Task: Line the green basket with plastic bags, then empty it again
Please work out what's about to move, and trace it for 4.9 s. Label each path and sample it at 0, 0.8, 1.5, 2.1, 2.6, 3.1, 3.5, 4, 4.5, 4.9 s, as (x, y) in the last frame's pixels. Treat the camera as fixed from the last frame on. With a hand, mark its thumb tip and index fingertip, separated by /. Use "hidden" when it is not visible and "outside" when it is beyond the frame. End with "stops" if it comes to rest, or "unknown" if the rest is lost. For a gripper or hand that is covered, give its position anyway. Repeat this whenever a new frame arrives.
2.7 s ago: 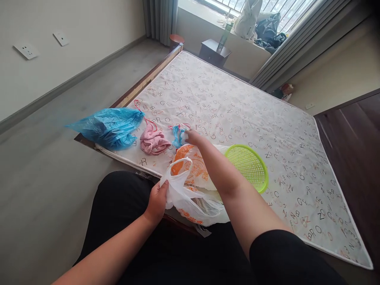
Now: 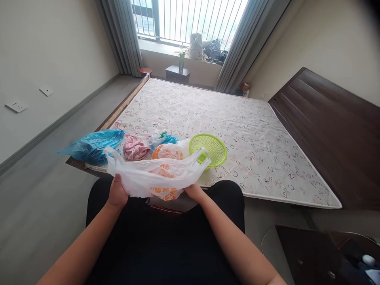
white plastic bag with orange print: (157, 176) (212, 122) (209, 143) (210, 144) (207, 144) (207, 145) (207, 147) (206, 151) (201, 150) (203, 147)
green plastic basket: (209, 150) (209, 150) (209, 150) (209, 159) (211, 157) (247, 158) stops
white plastic bag with round orange logo: (170, 152) (170, 152) (170, 152) (168, 157) (165, 149) (181, 151) stops
left hand: (119, 171)/(129, 166) (190, 132)/(188, 130) (203, 150)/(203, 146) (167, 161)/(170, 154) (163, 144)/(163, 141) (202, 151)/(204, 153) (200, 157)/(200, 159) (192, 158)/(192, 161) (187, 159)/(188, 160) (191, 148)/(187, 144)

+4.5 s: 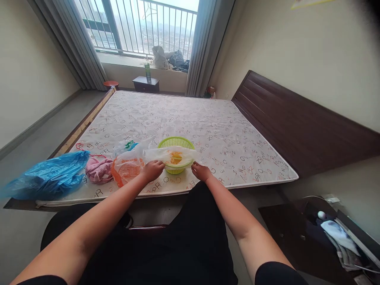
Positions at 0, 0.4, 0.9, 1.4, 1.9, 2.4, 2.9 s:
white plastic bag with orange print: (175, 157) (176, 153) (177, 159) (176, 171) (178, 176) (177, 176) (177, 172)
green plastic basket: (176, 158) (176, 158) (175, 161) (174, 173) (175, 178) (170, 176) (176, 172)
left hand: (162, 168)/(163, 169) (164, 156)/(160, 154) (165, 158)/(158, 150) (160, 164)/(161, 155) (164, 168)/(163, 157) (162, 166)/(163, 166) (163, 164)/(166, 166)
right hand: (193, 167)/(192, 169) (190, 155)/(194, 152) (191, 165)/(191, 155) (192, 165)/(194, 158) (190, 152)/(188, 152) (190, 161)/(191, 163) (194, 172)/(194, 163)

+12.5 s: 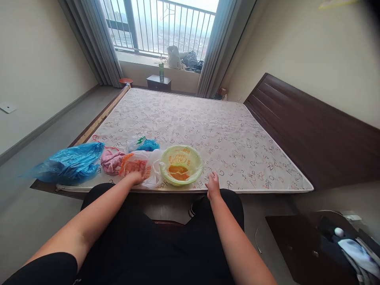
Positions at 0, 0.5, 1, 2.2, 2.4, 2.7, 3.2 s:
white plastic bag with round orange logo: (140, 168) (136, 167) (130, 166) stops
right hand: (209, 173)/(212, 170) (197, 171)/(202, 166) (193, 171)/(193, 164) (187, 195)/(184, 196) stops

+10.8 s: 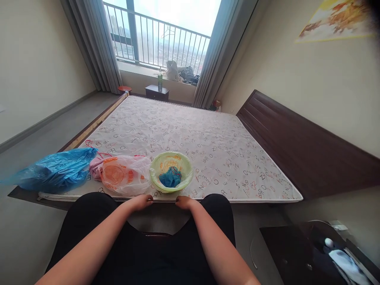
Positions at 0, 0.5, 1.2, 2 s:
right hand: (176, 205)/(175, 204) (176, 204)/(175, 203) (176, 205)/(175, 203) (177, 196)/(176, 197)

